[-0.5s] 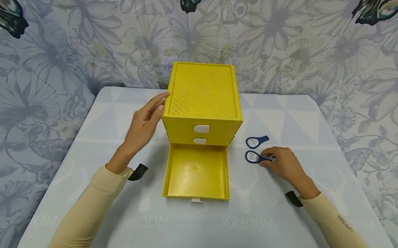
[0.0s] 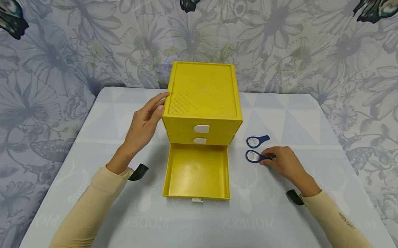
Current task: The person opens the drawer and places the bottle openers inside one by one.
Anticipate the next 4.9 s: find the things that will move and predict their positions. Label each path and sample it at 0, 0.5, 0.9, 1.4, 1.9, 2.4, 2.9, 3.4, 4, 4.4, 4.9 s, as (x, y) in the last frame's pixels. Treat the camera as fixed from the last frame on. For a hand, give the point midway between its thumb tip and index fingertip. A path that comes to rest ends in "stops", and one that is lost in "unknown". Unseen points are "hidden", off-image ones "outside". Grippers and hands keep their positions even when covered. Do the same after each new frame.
blue bottle opener: (258, 157) (258, 157) (255, 155) (248, 155) (236, 156) (217, 162) (197, 170) (187, 171) (183, 171) stops
right hand: (262, 161) (260, 159) (258, 157) (252, 158) (239, 161) (221, 166) (199, 172) (188, 173) (185, 175) stops

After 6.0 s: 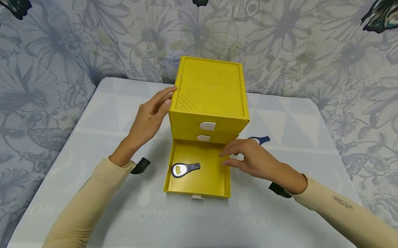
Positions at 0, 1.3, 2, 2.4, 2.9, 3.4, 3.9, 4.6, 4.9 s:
blue bottle opener: (259, 141) (259, 141) (258, 141) (258, 141) (257, 141) (258, 141) (257, 142) (251, 151) (247, 153)
right hand: (221, 164) (261, 142) (256, 145) (256, 146) (256, 148) (256, 148) (256, 148) (251, 158) (248, 162)

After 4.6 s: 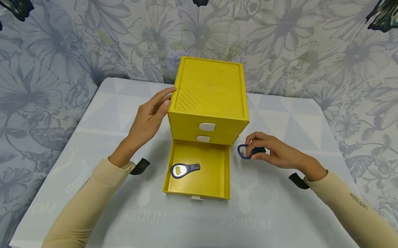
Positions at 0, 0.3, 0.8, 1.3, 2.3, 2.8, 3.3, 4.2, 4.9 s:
blue bottle opener: (251, 152) (247, 154) (231, 164) (216, 170) (204, 162) (204, 157) (209, 157) stops
right hand: (251, 159) (248, 163) (232, 173) (217, 178) (203, 168) (202, 163) (207, 172) (207, 210) (203, 205)

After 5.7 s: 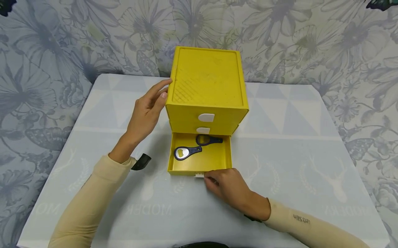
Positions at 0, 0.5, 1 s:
blue bottle opener: (187, 152) (184, 136) hidden
yellow plastic drawer with white handle: (200, 154) (201, 144) (202, 139)
right hand: (205, 180) (206, 156) (205, 142)

